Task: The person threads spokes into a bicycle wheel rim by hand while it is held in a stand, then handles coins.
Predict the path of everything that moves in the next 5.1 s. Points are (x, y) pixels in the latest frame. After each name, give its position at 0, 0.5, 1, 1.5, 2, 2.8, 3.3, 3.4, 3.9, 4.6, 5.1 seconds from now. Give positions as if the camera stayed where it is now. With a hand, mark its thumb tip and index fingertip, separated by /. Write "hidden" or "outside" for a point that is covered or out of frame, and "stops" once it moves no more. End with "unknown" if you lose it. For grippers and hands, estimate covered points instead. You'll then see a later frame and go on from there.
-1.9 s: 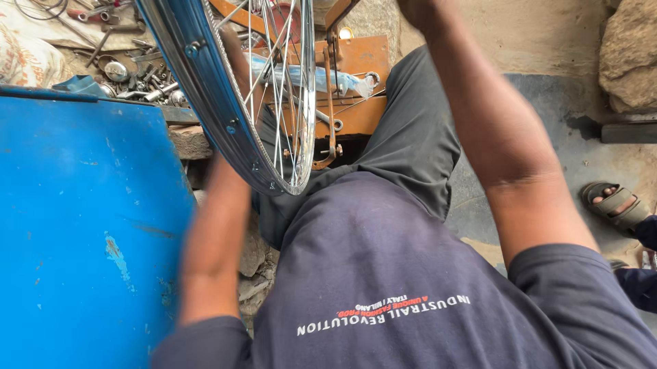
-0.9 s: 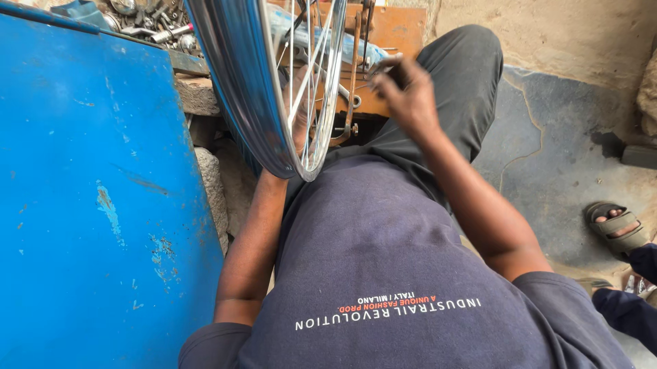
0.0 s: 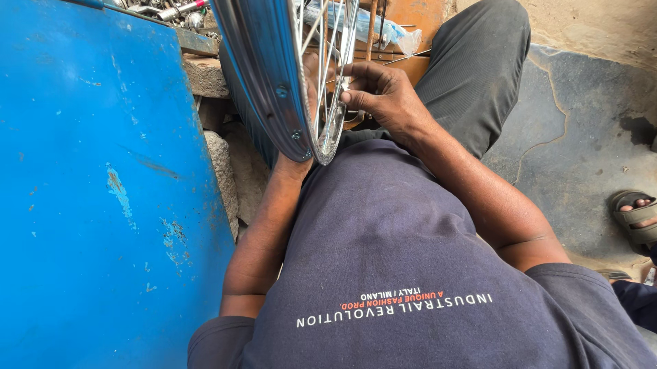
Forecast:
left hand: (308, 82)/(327, 73) (316, 86)/(333, 85) (321, 79)/(338, 84) (324, 78)/(339, 88) (324, 76)/(337, 81) (325, 74)/(338, 82) (324, 76)/(339, 88) (323, 74)/(338, 89) (327, 73)/(338, 78) (337, 94)/(335, 70) (331, 79)/(342, 75)
right hand: (344, 98)/(340, 75) (349, 81)/(347, 66) (341, 77)/(335, 64) (337, 81)/(343, 68) (341, 81)/(333, 66) (345, 74)/(341, 67) (344, 73)/(337, 63) (345, 77)/(339, 66) (345, 74)/(347, 65) (341, 73)/(336, 64) (348, 71)/(344, 66)

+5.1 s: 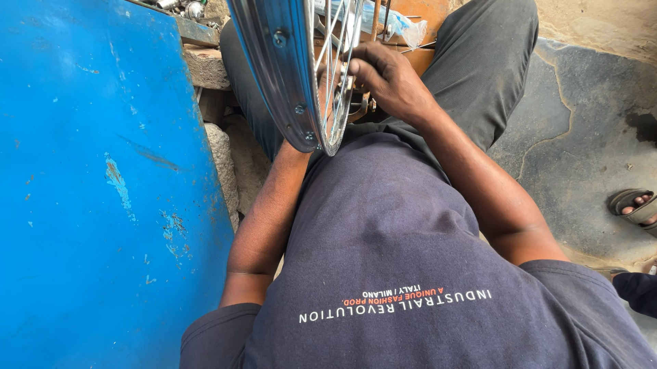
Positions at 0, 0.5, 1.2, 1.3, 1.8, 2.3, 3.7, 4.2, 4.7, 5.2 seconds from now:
left hand: (336, 73)/(346, 69) (337, 66)/(339, 74) (345, 84)/(339, 61) (335, 65)/(331, 70) (340, 66)/(346, 78) (343, 75)/(347, 66) (326, 67)/(343, 77) (328, 69)/(344, 75) (327, 71)/(344, 77) (328, 70)/(343, 72)
right hand: (353, 65)/(349, 60) (357, 77)/(353, 56) (353, 75)/(349, 64) (354, 80)/(352, 61) (354, 78)/(354, 55) (357, 78)/(358, 47) (352, 70)/(360, 60) (348, 68)/(342, 62) (353, 74)/(344, 60) (353, 69)/(350, 55)

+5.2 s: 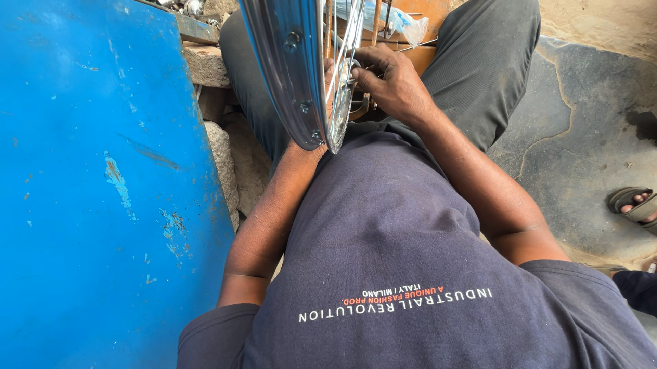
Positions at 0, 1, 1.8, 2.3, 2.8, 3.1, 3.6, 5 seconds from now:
chrome spoked bicycle wheel: (304, 55) (331, 16) (338, 22) (340, 21) (343, 22) (345, 23) (346, 25) (336, 29)
left hand: (330, 69)/(344, 71) (316, 68)/(337, 66) (325, 68)/(345, 75) (334, 70)/(349, 69) (336, 71)/(349, 72) (346, 77)/(335, 63) (345, 75)/(341, 64) (322, 74)/(343, 76)
right hand: (355, 68)/(352, 55) (356, 73)/(354, 51) (364, 72)/(353, 64) (360, 73)/(352, 59) (359, 73)/(351, 54) (357, 76)/(350, 57) (355, 75)/(348, 57) (350, 73)/(345, 67)

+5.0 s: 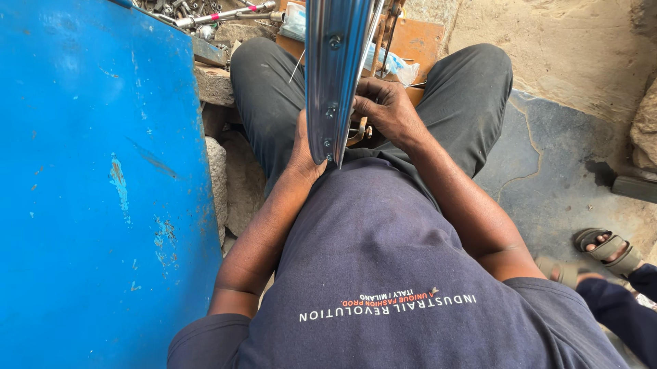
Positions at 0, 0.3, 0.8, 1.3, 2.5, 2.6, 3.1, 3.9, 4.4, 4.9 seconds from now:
left hand: (322, 100)/(340, 103) (324, 100)/(337, 100) (313, 105)/(335, 109) (330, 105)/(342, 107) (327, 103)/(339, 104) (334, 103)/(343, 103) (328, 103)/(331, 95) (343, 111)/(343, 106) (342, 111)/(339, 111) (348, 114)/(338, 107)
right hand: (349, 101)/(344, 96) (353, 102)/(347, 94) (355, 107)/(347, 92) (346, 106)/(351, 99) (350, 108)/(351, 95) (351, 110)/(349, 99) (354, 108)/(357, 92) (362, 114)/(354, 94) stops

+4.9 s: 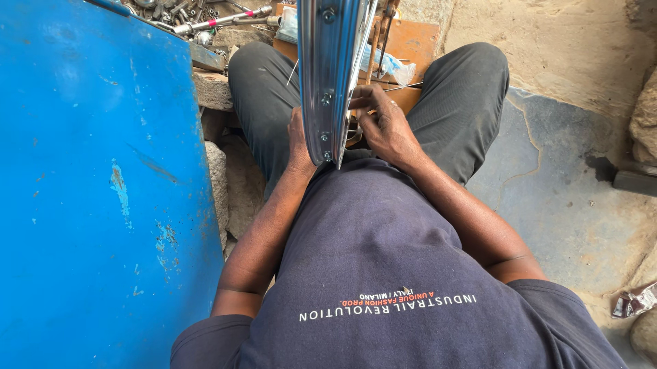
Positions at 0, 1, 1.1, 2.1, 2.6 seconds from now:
chrome spoked bicycle wheel: (331, 62) (327, 38) (330, 31) (356, 10) (347, 21)
left hand: (344, 117)/(335, 111) (321, 100)/(334, 98) (336, 109)/(336, 108) (347, 112)/(334, 108) (337, 97)/(329, 92)
right hand: (358, 114)/(352, 97) (348, 105)/(348, 85) (355, 107)/(351, 89) (352, 111)/(346, 96) (349, 116)/(344, 103)

